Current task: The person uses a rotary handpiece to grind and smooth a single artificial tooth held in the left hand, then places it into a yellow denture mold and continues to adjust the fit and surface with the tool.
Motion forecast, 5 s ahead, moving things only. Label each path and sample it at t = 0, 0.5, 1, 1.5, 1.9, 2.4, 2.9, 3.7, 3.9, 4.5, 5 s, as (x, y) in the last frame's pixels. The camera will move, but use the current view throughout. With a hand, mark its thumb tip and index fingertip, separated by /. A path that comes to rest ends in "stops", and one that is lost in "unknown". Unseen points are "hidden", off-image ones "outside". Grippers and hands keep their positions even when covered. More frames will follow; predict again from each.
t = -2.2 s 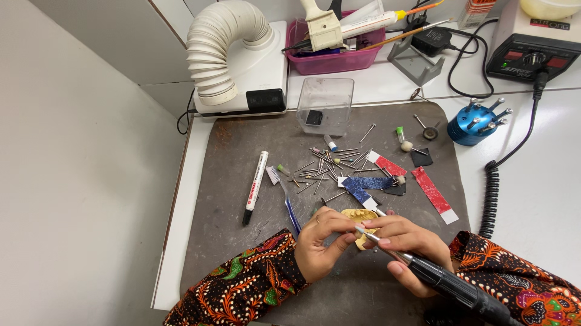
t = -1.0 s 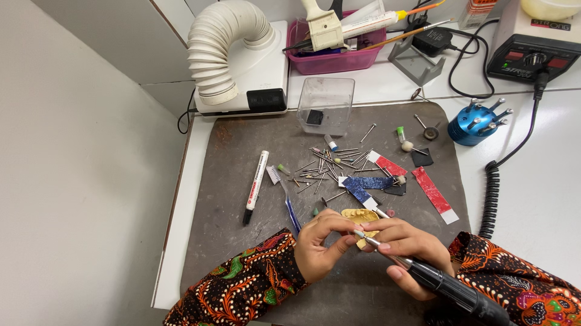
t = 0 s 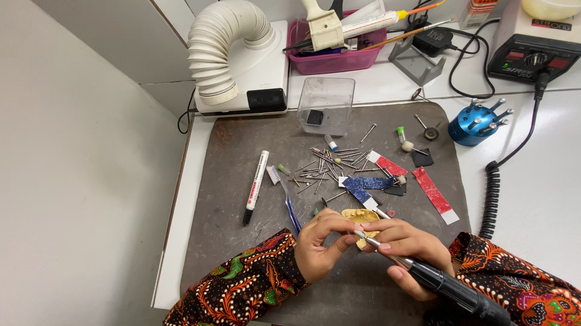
black and silver rotary handpiece: (438, 281) (439, 281) (441, 279) (438, 275) (452, 239) (450, 240) (449, 240) (446, 243) (445, 242) (427, 242) (425, 248)
small artificial tooth: (357, 233) (357, 234) (358, 234) (359, 235) (353, 215) (352, 215) (353, 214) (354, 214) (358, 220) (352, 222) (349, 229)
yellow denture mold: (362, 225) (362, 225) (362, 225) (362, 225) (362, 225) (362, 225) (362, 225) (362, 225) (362, 241) (366, 233) (362, 226)
left hand: (355, 241)/(354, 230) (356, 241)/(355, 230) (356, 242)/(355, 230) (357, 242)/(356, 232) (349, 217)/(348, 211) (347, 219)/(345, 212) (350, 220)/(349, 211) (347, 223)/(353, 214) (351, 228)/(356, 220) (350, 226)/(349, 210) (349, 225)/(346, 217)
right hand: (393, 269)/(384, 249) (391, 268)/(384, 248) (395, 265)/(385, 243) (392, 258)/(386, 237) (407, 207)/(402, 191) (404, 208)/(399, 194) (403, 209)/(397, 195) (401, 214)/(395, 198) (398, 212)/(393, 196) (379, 218)/(381, 196) (375, 233)/(376, 209)

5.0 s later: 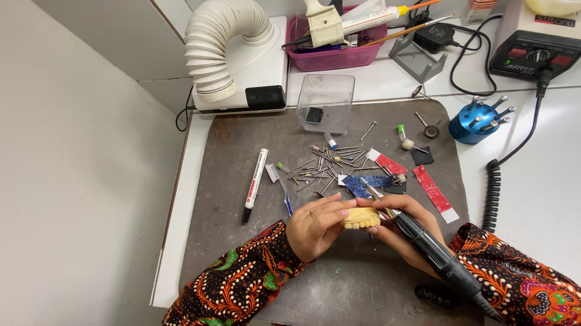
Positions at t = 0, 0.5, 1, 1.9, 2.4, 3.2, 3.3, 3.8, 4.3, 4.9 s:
small artificial tooth: (349, 225) (356, 214) (353, 213) (337, 203) (340, 211) (345, 219) (345, 219) (344, 221) (342, 226) (341, 226)
left hand: (348, 220)/(345, 211) (352, 221)/(355, 207) (349, 221)/(347, 209) (330, 207)/(343, 192) (335, 212)/(343, 203) (340, 224)/(348, 210) (340, 224)/(347, 209) (343, 228)/(343, 213) (345, 232)/(343, 221) (344, 232)/(342, 221)
right hand: (374, 229)/(375, 204) (373, 220)/(378, 203) (372, 219)/(377, 203) stops

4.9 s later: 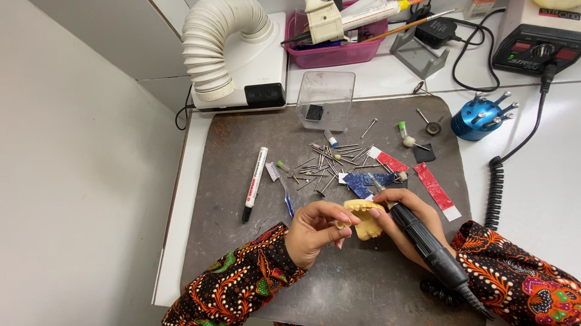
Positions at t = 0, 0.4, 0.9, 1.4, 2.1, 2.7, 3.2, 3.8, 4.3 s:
black and silver rotary handpiece: (421, 237) (421, 237) (421, 237) (422, 237) (421, 237) (421, 238) (420, 239) (418, 245) (417, 257)
small artificial tooth: (342, 225) (343, 224) (344, 227) (344, 228) (354, 209) (355, 210) (352, 212) (350, 214) (350, 224)
left hand: (345, 230)/(343, 219) (345, 230)/(344, 219) (348, 233)/(348, 222) (349, 233)/(349, 222) (348, 216)/(353, 202) (349, 217)/(353, 202) (353, 219)/(350, 195) (351, 216)/(350, 194) (357, 227)/(353, 207)
right hand: (376, 213)/(378, 199) (376, 213)/(378, 199) (375, 214)/(377, 199) (376, 213)/(378, 199) (375, 214)/(377, 199) (374, 215)/(377, 199) (374, 217)/(376, 200) (374, 225)/(379, 203) (374, 233)/(384, 218)

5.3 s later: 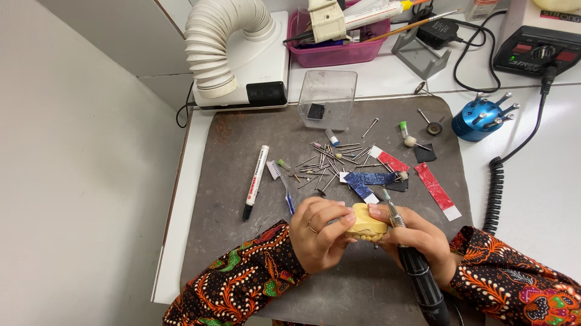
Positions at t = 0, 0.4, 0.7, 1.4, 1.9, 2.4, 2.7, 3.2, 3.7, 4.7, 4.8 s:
black and silver rotary handpiece: (415, 265) (414, 266) (416, 265) (407, 245) (397, 247) (413, 241) (425, 249) (421, 265) (415, 255) (410, 249) (416, 252)
small artificial tooth: (352, 235) (353, 238) (353, 238) (358, 214) (358, 217) (356, 211) hidden hidden hidden (352, 217) (351, 219)
yellow denture mold: (367, 223) (367, 224) (366, 224) (365, 232) (362, 235) (362, 227) (362, 217) (365, 220) (364, 222) (365, 224) (365, 230)
left hand: (359, 235)/(351, 218) (360, 239)/(352, 220) (361, 242)/(353, 219) (354, 219)/(352, 210) (353, 222)/(353, 211) (351, 217)/(350, 206) (353, 229)/(356, 219) (349, 234)/(355, 230) (345, 222)/(359, 209) (350, 224)/(357, 210) (350, 227)/(358, 213)
right hand: (379, 239)/(388, 231) (378, 244)/(389, 235) (380, 242)/(387, 233) (375, 218)/(375, 207) (382, 228)/(370, 212) (372, 216)/(374, 201) (379, 232)/(386, 213) (376, 243)/(394, 233) (378, 228)/(386, 216) (370, 221)/(372, 206) (376, 226)/(377, 205)

